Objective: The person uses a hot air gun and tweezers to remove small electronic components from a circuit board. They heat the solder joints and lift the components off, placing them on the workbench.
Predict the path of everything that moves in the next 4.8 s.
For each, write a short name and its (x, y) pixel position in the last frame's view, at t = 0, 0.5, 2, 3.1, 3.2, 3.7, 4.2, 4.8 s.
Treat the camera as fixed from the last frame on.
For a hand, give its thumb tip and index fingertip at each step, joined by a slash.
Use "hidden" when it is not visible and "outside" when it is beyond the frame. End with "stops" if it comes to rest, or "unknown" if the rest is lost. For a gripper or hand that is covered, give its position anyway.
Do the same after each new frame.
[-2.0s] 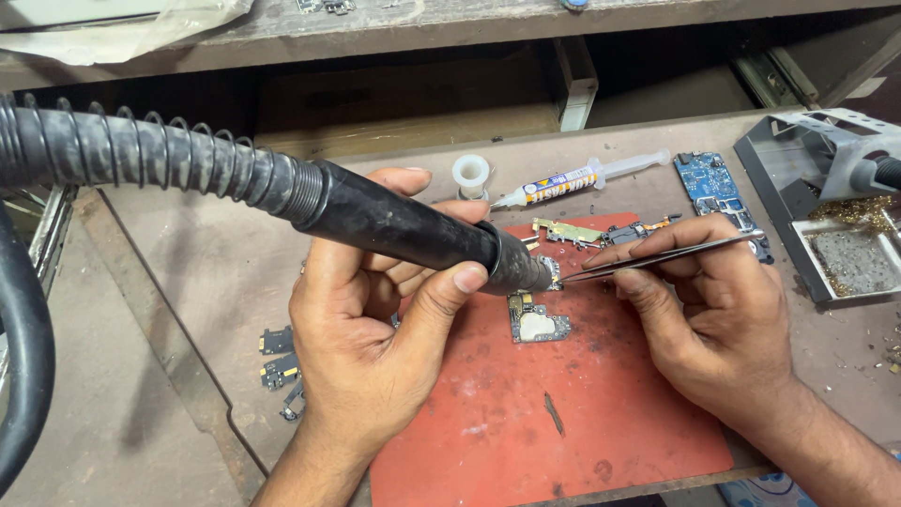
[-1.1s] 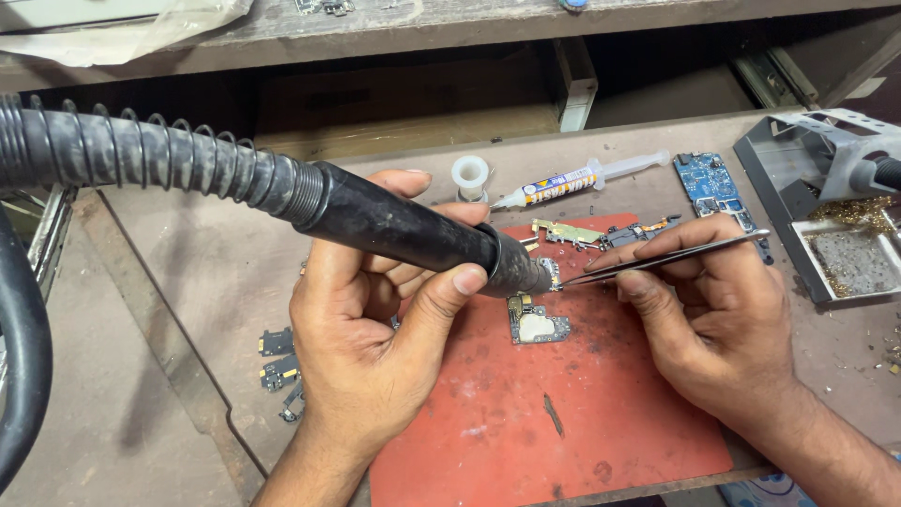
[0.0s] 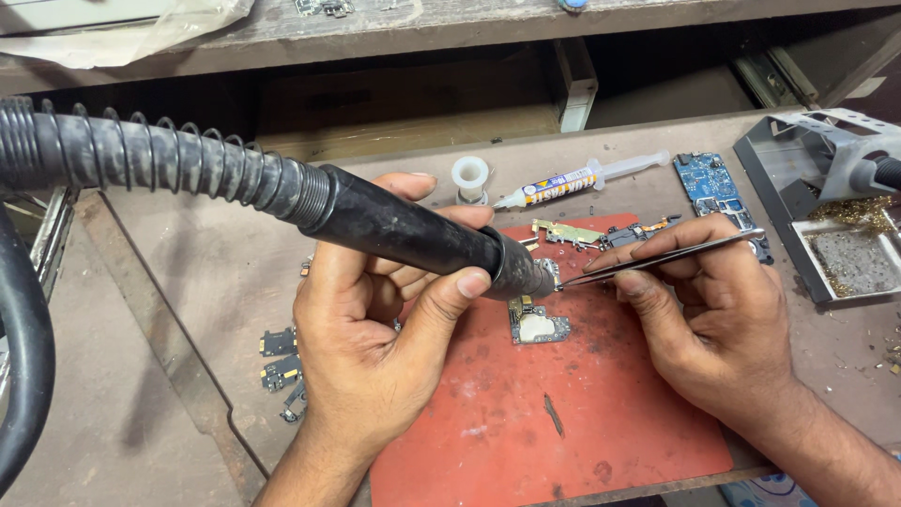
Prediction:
black hot air gun: (415, 237) (416, 237) (414, 236) (414, 235) (415, 235) (410, 233) (416, 235) (384, 227)
left hand: (472, 271)/(419, 183) (473, 273)/(418, 183) (473, 272)/(417, 182) (473, 273)/(417, 182) (474, 273)/(420, 182) (469, 270)/(414, 180) (472, 273)/(418, 181) (451, 258)/(384, 179)

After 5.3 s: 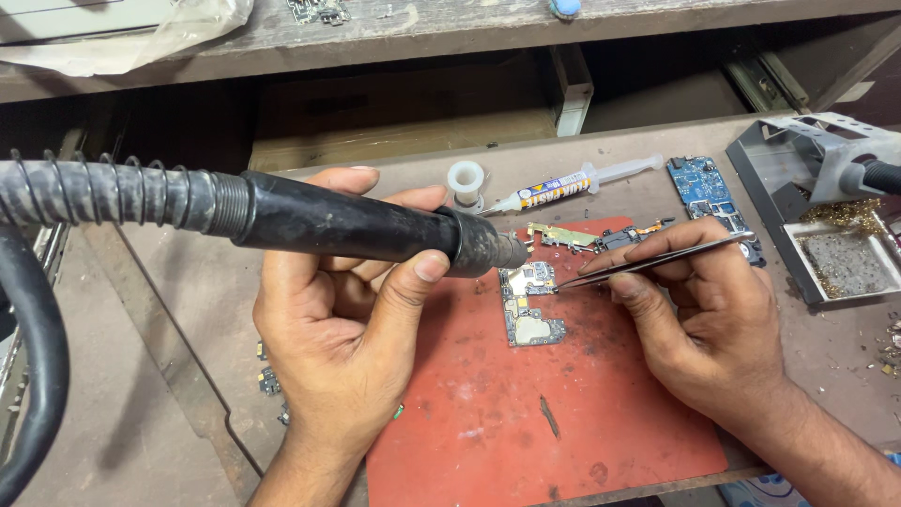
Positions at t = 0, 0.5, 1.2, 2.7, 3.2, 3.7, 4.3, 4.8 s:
black hot air gun: (366, 228) (372, 230) (354, 228) (343, 229) stops
metal tweezers: (655, 261) (675, 255) (679, 253) (718, 226) (655, 289) (633, 286) (653, 301) (616, 286)
left hand: (435, 254)/(365, 186) (437, 257)/(369, 188) (426, 256)/(355, 189) (416, 255)/(340, 188) (413, 246)/(337, 183) (416, 250)/(338, 181) stops
right hand: (625, 281)/(637, 256) (640, 272)/(663, 243) (639, 268)/(666, 237) (680, 244)/(703, 215) (628, 318)/(634, 271) (606, 308)/(614, 277) (665, 308)/(633, 299) (633, 294)/(600, 279)

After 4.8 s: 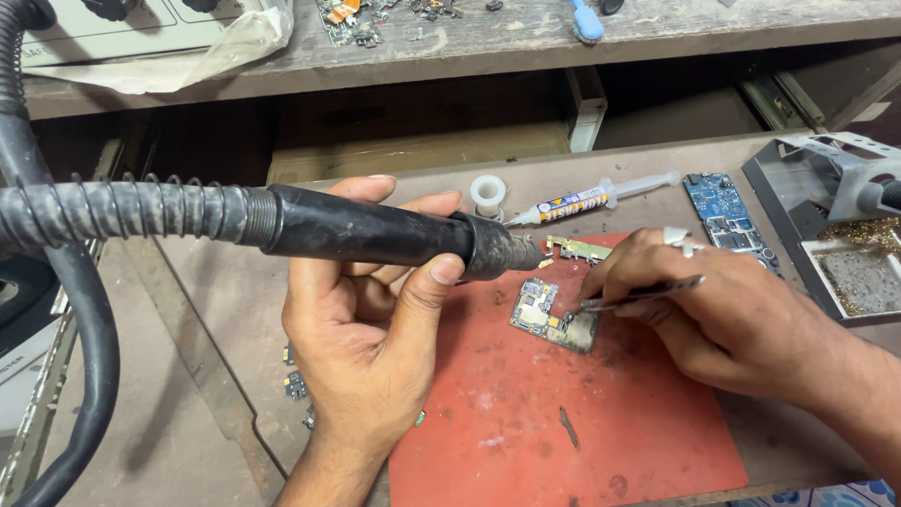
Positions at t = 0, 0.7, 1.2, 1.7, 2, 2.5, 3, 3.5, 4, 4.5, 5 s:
metal tweezers: (639, 296) (792, 236) (674, 290) (664, 292) (653, 291) (637, 278) (749, 231) (717, 261) (708, 263) (707, 265) (640, 295)
right hand: (655, 305)/(623, 289) (770, 242)/(806, 212) (645, 312)/(659, 272) (627, 313)/(641, 279) (622, 310)/(631, 280) (615, 302)/(620, 276) (698, 260)/(717, 221) (681, 274)/(704, 249) (671, 276)/(688, 254) (672, 277)/(692, 253) (615, 316)/(627, 287)

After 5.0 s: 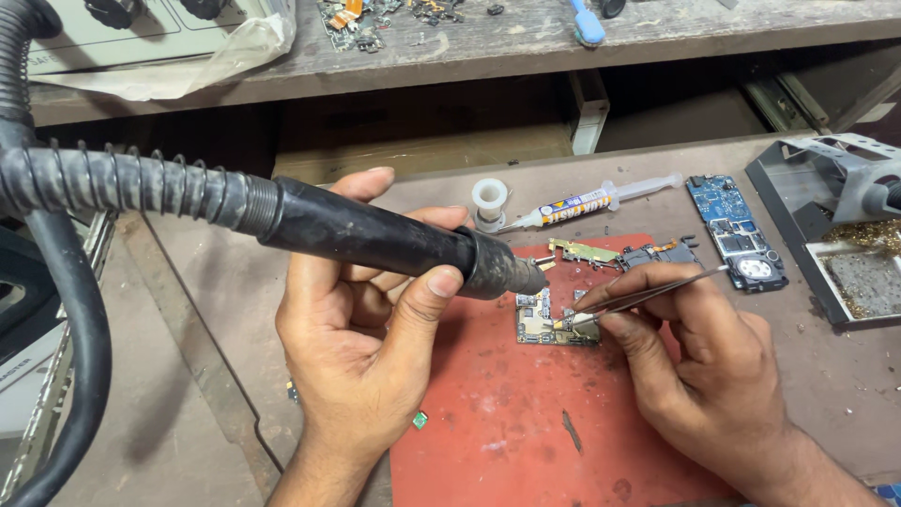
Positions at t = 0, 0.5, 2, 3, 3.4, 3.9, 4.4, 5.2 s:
black hot air gun: (389, 241) (311, 249) (356, 269) (377, 280) (380, 278) (367, 270) (366, 268) (378, 272)
metal tweezers: (641, 296) (636, 307) (616, 311) (643, 288) stops
left hand: (446, 267)/(375, 176) (379, 277)/(299, 176) (406, 299)/(333, 200) (431, 314)/(358, 206) (432, 310)/(360, 204) (426, 301)/(348, 197) (428, 298)/(352, 196) (434, 301)/(362, 198)
right hand: (616, 317)/(627, 287) (621, 321)/(632, 290) (600, 331)/(609, 297) (613, 315)/(629, 274) (612, 314)/(629, 276) (609, 307)/(628, 275) stops

